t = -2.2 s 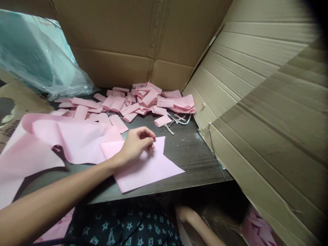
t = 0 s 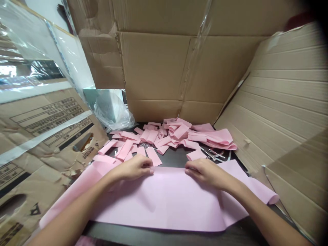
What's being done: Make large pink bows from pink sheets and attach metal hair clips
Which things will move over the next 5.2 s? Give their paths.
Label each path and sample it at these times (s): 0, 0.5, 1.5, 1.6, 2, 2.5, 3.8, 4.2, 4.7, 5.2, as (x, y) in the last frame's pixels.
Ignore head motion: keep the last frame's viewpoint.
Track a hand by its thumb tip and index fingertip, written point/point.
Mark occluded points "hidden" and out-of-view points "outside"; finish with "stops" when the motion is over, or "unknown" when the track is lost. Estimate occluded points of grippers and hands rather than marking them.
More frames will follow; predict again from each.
large pink sheet: (164, 198) (163, 196) (160, 178) (161, 178) (165, 170) (168, 174) (168, 172) stops
left hand: (153, 172)/(149, 174) (143, 178)/(142, 171) (80, 185)/(97, 182) (78, 190)/(100, 182) (168, 191)/(168, 186) (169, 194)/(169, 184) (166, 186)/(165, 187) (162, 184)/(164, 188) (162, 182)/(161, 185) (160, 180)/(158, 186)
right hand: (186, 169)/(188, 173) (197, 173)/(194, 171) (244, 193)/(228, 189) (230, 195)/(220, 194) (171, 194)/(168, 183) (176, 194)/(170, 181) (173, 184)/(174, 186) (174, 184)/(174, 186) (176, 182)/(176, 185) (178, 183)/(178, 186)

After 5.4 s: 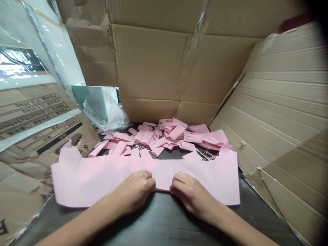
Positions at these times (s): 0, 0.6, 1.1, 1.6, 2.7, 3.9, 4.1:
left hand: (153, 185)/(151, 192) (152, 184)/(151, 191) (150, 183)/(151, 189) (144, 179)/(150, 178) (152, 185)/(150, 191) (155, 185)/(153, 192) (153, 185)/(154, 191)
right hand: (173, 188)/(174, 195) (174, 187)/(172, 193) (175, 185)/(171, 190) (176, 179)/(170, 182) (174, 185)/(169, 188) (171, 186)/(169, 192) (172, 186)/(170, 191)

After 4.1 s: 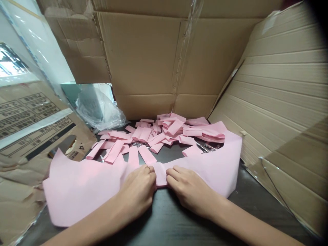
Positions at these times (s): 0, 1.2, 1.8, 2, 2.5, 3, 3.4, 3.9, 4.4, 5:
large pink sheet: (161, 175) (160, 172) (162, 176) (163, 177) (164, 181) (166, 180) (166, 181) (164, 182) (166, 181) (166, 178)
left hand: (153, 183)/(154, 189) (151, 177)/(152, 181) (152, 181)/(153, 185) (154, 184)/(153, 188) (157, 186)/(154, 192) (158, 183)/(156, 191) (153, 186)/(155, 192) (150, 188)/(155, 192) (153, 185)/(156, 190) (150, 182)/(156, 181)
right hand: (173, 182)/(171, 188) (171, 177)/(170, 183) (172, 179)/(173, 185) (171, 183)/(172, 185) (174, 183)/(175, 189) (174, 182)/(177, 188) (177, 183)/(175, 192) (181, 185)/(174, 192) (177, 182)/(174, 188) (179, 179)/(175, 181)

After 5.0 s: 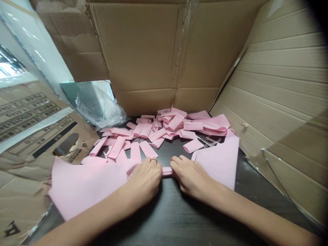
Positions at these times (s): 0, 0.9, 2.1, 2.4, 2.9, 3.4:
left hand: (151, 175)/(157, 175) (154, 173)/(155, 175) (158, 173)/(160, 176) (160, 175)/(165, 178) (160, 175)/(166, 180) (163, 176)/(167, 180)
right hand: (180, 172)/(175, 174) (175, 170)/(178, 173) (174, 173)/(167, 177) (175, 173)/(177, 180) (174, 175)/(172, 181) (173, 172)/(172, 180)

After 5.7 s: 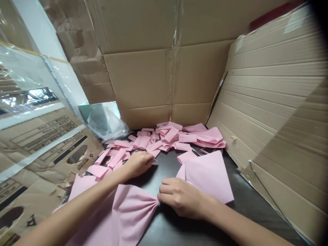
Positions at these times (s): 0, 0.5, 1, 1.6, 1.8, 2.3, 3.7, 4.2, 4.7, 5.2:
large pink sheet: (160, 201) (167, 228) (161, 215) (159, 198) (159, 193) (161, 193) (160, 194) (161, 193) (163, 193) (164, 192)
small folded pink strip: hidden (155, 181) (149, 182) (160, 200) (162, 199) (164, 198) (164, 204) (164, 207) (165, 208) (163, 206)
right hand: (163, 197)/(165, 205) (164, 231)/(164, 234) (159, 212)/(159, 219) (163, 192)/(155, 199) (162, 189)/(160, 192) (162, 188)/(161, 189) (164, 194)/(164, 184) (166, 194)/(169, 192) (166, 193)/(168, 193) (164, 194)/(163, 187)

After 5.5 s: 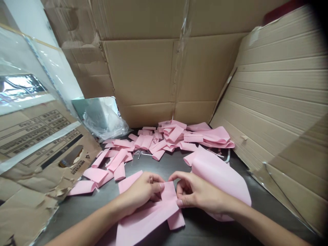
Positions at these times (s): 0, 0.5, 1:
small folded pink strip: (172, 202) (169, 189) (170, 187)
left hand: (168, 186)/(167, 189) (168, 178)/(166, 181) (166, 181)/(161, 181)
right hand: (176, 206)/(169, 184) (177, 209)/(171, 194) (179, 203)/(185, 202)

